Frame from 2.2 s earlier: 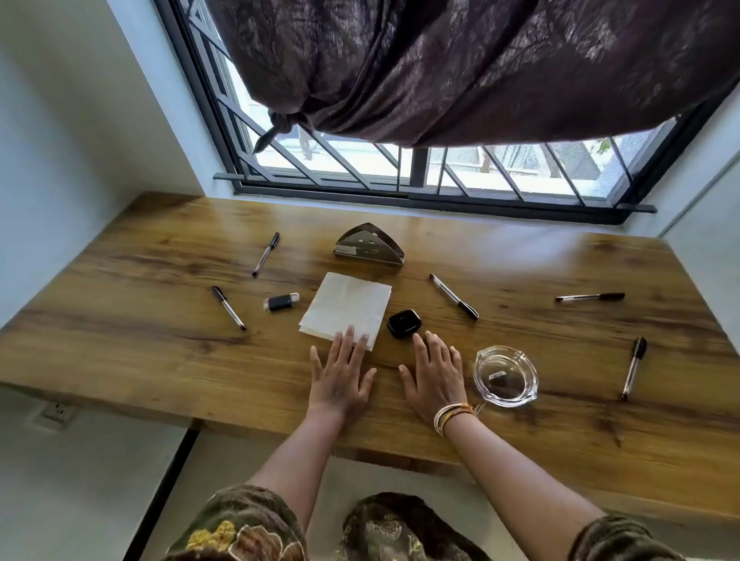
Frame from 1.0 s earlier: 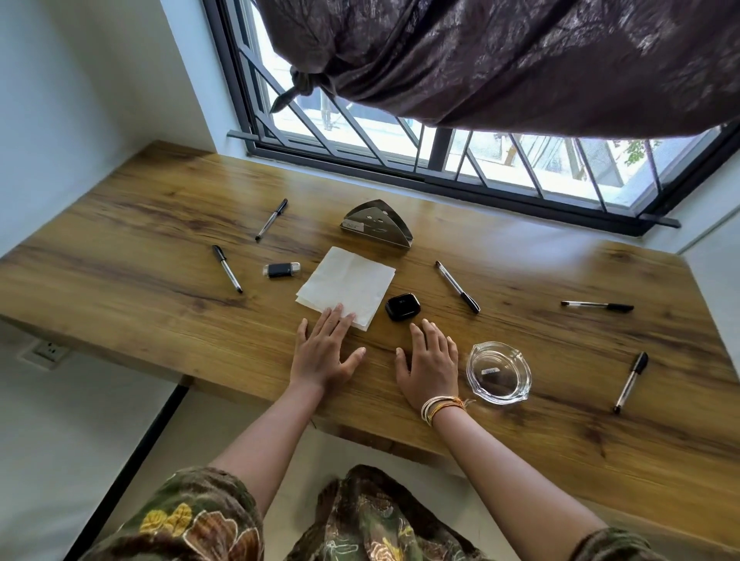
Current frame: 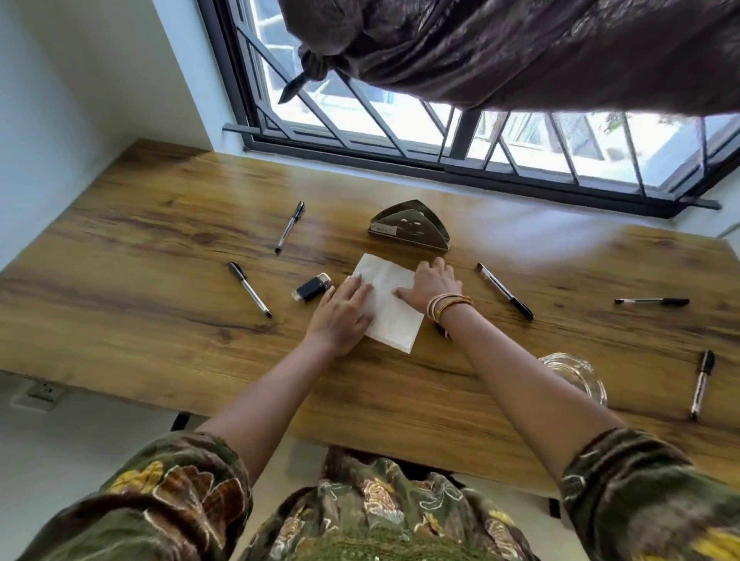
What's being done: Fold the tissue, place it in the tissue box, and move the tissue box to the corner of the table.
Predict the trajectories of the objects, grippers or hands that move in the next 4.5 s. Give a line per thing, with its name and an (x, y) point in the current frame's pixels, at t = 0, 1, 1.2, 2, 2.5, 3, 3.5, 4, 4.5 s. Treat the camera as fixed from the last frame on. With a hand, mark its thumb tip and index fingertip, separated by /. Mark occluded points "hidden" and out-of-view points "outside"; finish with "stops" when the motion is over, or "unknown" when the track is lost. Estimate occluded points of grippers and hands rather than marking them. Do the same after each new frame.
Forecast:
white paper tissues: (387, 302) (381, 276) (370, 255) (370, 262) (367, 253) (372, 244) (401, 251) (416, 192) (419, 186)
left hand: (372, 309)/(368, 278) (398, 286)/(373, 256) (394, 272)/(361, 235) (354, 255)/(360, 245) (360, 250)/(376, 257) (342, 238)/(384, 254) (387, 239)/(372, 227) (392, 187)/(388, 178) (391, 185)/(386, 180)
right hand: (395, 291)/(422, 269) (382, 260)/(389, 263) (374, 227)/(368, 243) (385, 267)/(392, 260) (389, 259)/(382, 231) (376, 266)/(368, 253) (416, 247)/(402, 237) (435, 199)/(437, 191) (440, 190)/(440, 185)

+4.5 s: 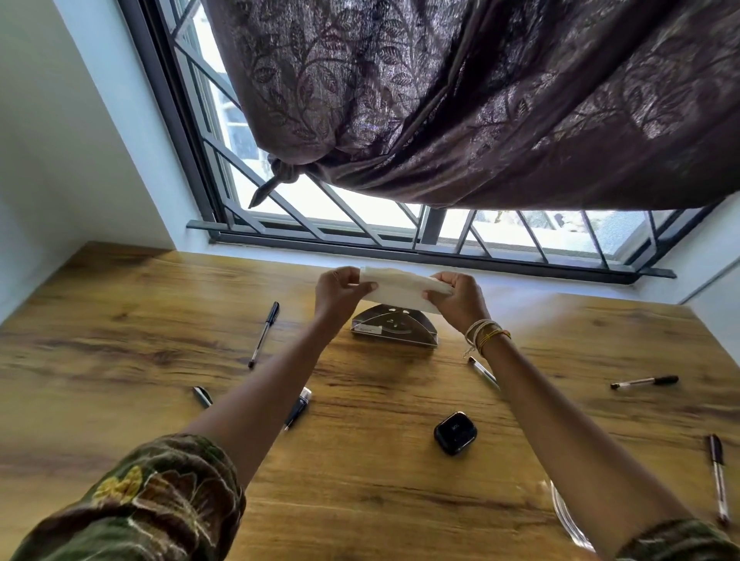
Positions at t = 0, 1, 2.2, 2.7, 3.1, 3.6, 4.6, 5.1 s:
white paper tissues: (404, 289) (401, 311) (367, 318) (266, 318) (129, 302) (37, 284) (53, 281) (60, 277)
metal smiley tissue holder: (394, 325) (394, 325) (369, 330) (273, 330) (129, 307) (37, 290) (58, 287) (67, 284)
left hand: (374, 288)/(368, 283) (363, 313)/(359, 307) (345, 332)/(339, 328) (252, 342)/(245, 342) (103, 320)/(99, 327) (6, 302)/(2, 306) (43, 308)/(8, 314) (135, 340)/(121, 333)
right hand: (425, 292)/(424, 285) (434, 332)/(443, 312) (395, 334)/(406, 329) (318, 341)/(326, 316) (184, 335)/(189, 318) (146, 331)/(159, 316) (155, 337)/(162, 322) (195, 355)/(213, 328)

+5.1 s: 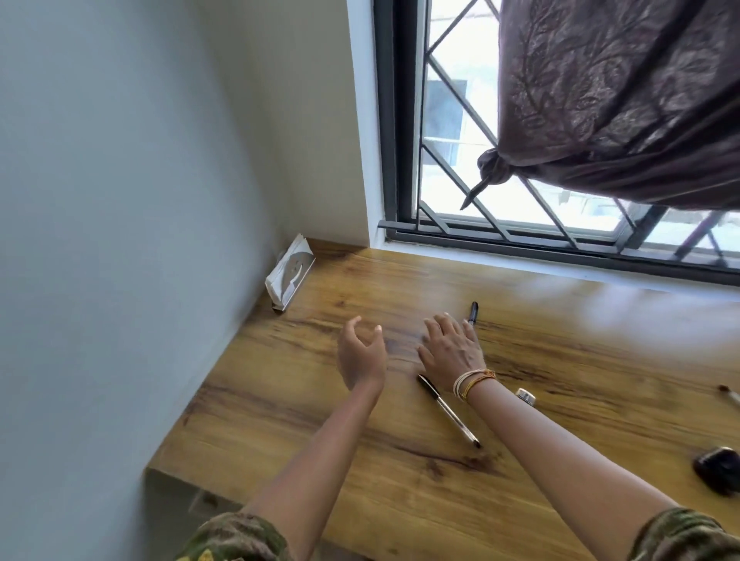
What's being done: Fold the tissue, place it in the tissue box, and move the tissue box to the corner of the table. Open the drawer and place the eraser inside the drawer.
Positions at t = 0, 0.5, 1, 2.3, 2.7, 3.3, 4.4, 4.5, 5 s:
left hand: (375, 326)/(358, 318) (507, 439)/(486, 415) (588, 551)/(566, 509) outside outside outside outside outside outside
right hand: (418, 344)/(426, 321) (527, 418)/(533, 384) (599, 515)/(608, 467) outside outside outside unknown

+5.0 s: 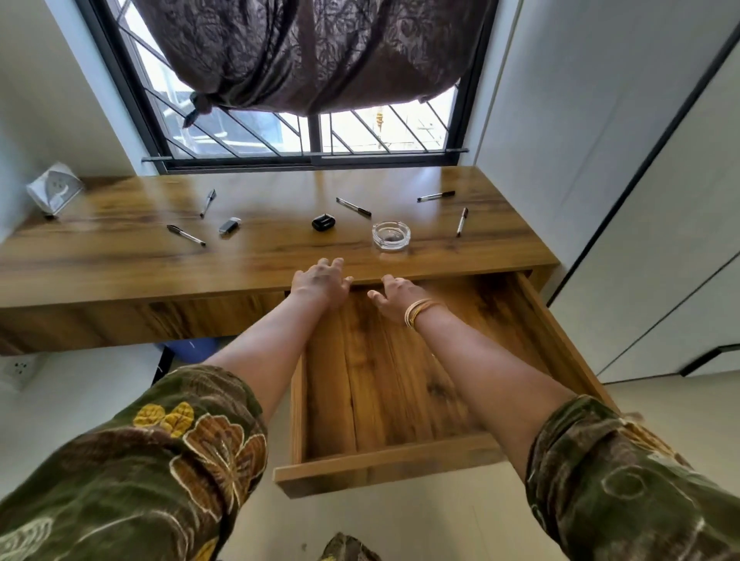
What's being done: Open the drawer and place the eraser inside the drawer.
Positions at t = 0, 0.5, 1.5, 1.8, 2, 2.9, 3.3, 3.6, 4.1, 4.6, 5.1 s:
eraser in black sleeve: (229, 227) (229, 227) (226, 226) (247, 227) (261, 228) (328, 315) (320, 316) stops
left hand: (350, 276)/(339, 256) (281, 252)/(267, 238) (232, 265)/(218, 249) (231, 265)/(219, 250) (230, 264)/(220, 248) (292, 269)/(294, 256) (292, 272)/(294, 258) (292, 271)/(294, 257) (294, 269)/(294, 254) (327, 308)/(322, 287) (365, 396)/(362, 376)
right hand: (371, 291)/(386, 283) (302, 254)/(313, 245) (218, 229)/(232, 223) (241, 235)/(241, 226) (258, 233)/(261, 230) (322, 307)/(330, 316) (322, 313)/(336, 317) (326, 315)/(337, 319) (337, 335)/(340, 321) (355, 355)/(362, 339) (391, 419)/(393, 419)

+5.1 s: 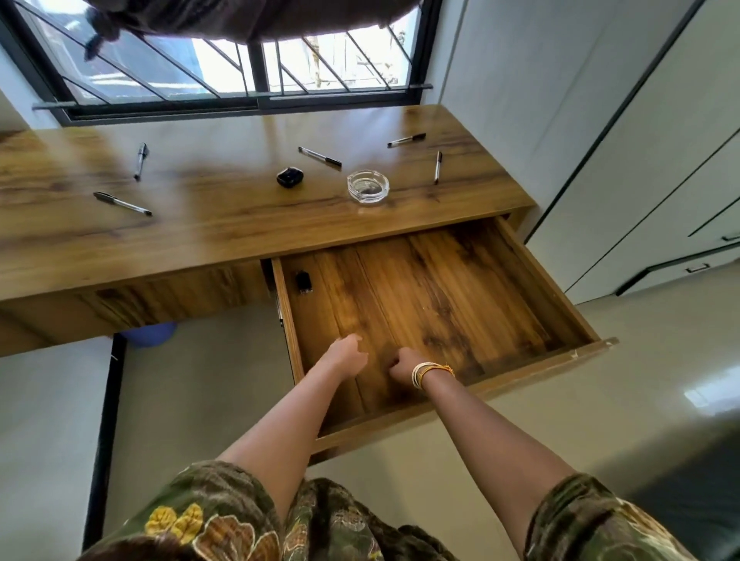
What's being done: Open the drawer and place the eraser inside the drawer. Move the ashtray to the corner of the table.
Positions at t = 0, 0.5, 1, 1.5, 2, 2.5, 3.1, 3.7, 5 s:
glass ashtray: (368, 186) (368, 186) (368, 186) (368, 186) (374, 188) (309, 164) (84, 187) outside outside
left hand: (366, 357)/(358, 337) (365, 387)/(356, 369) (322, 301)/(328, 289) (248, 227)/(248, 207) (231, 206)/(237, 191) (231, 203)/(237, 189) (57, 184)/(62, 184) outside outside
right hand: (393, 375)/(393, 374) (398, 393)/(397, 390) (359, 322)/(355, 324) (342, 197)/(359, 206) (371, 196)/(377, 206) (314, 171)/(325, 157) (94, 174)/(95, 168) outside (20, 201)/(24, 203)

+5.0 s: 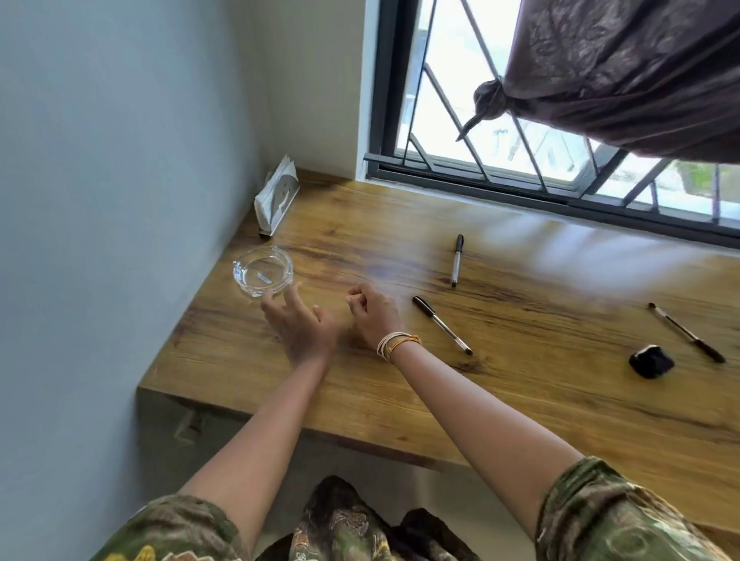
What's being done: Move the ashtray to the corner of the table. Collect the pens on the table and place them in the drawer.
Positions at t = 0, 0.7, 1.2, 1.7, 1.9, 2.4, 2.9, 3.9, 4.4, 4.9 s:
black-capped ballpoint pen: (442, 325) (439, 314) (428, 277) (421, 263) (431, 267) (441, 272) (484, 280) (574, 295) (578, 299) (580, 291)
black-capped ballpoint pen: (457, 260) (457, 260) (457, 260) (456, 253) (453, 259) (447, 268) (492, 280) (580, 296) (584, 301) (586, 293)
black-capped ballpoint pen: (687, 333) (687, 333) (687, 333) (687, 333) (687, 333) (687, 333) (687, 333) (687, 333) (685, 330) (629, 273)
left hand: (320, 314)/(306, 291) (411, 328)/(405, 312) (429, 276)/(428, 278) (419, 252)/(422, 253) (428, 256)/(432, 256) (447, 264)/(446, 264) (494, 269)/(483, 271) (590, 286)/(578, 285) (596, 291)/(580, 289) (594, 282)/(586, 281)
right hand: (357, 300)/(355, 297) (452, 331)/(454, 328) (443, 293)/(445, 294) (455, 267)/(465, 266) (450, 275)/(455, 278) (450, 279)/(456, 278) (488, 292)/(497, 291) (635, 299)/(635, 301) (665, 315)/(662, 315) (626, 284)/(633, 282)

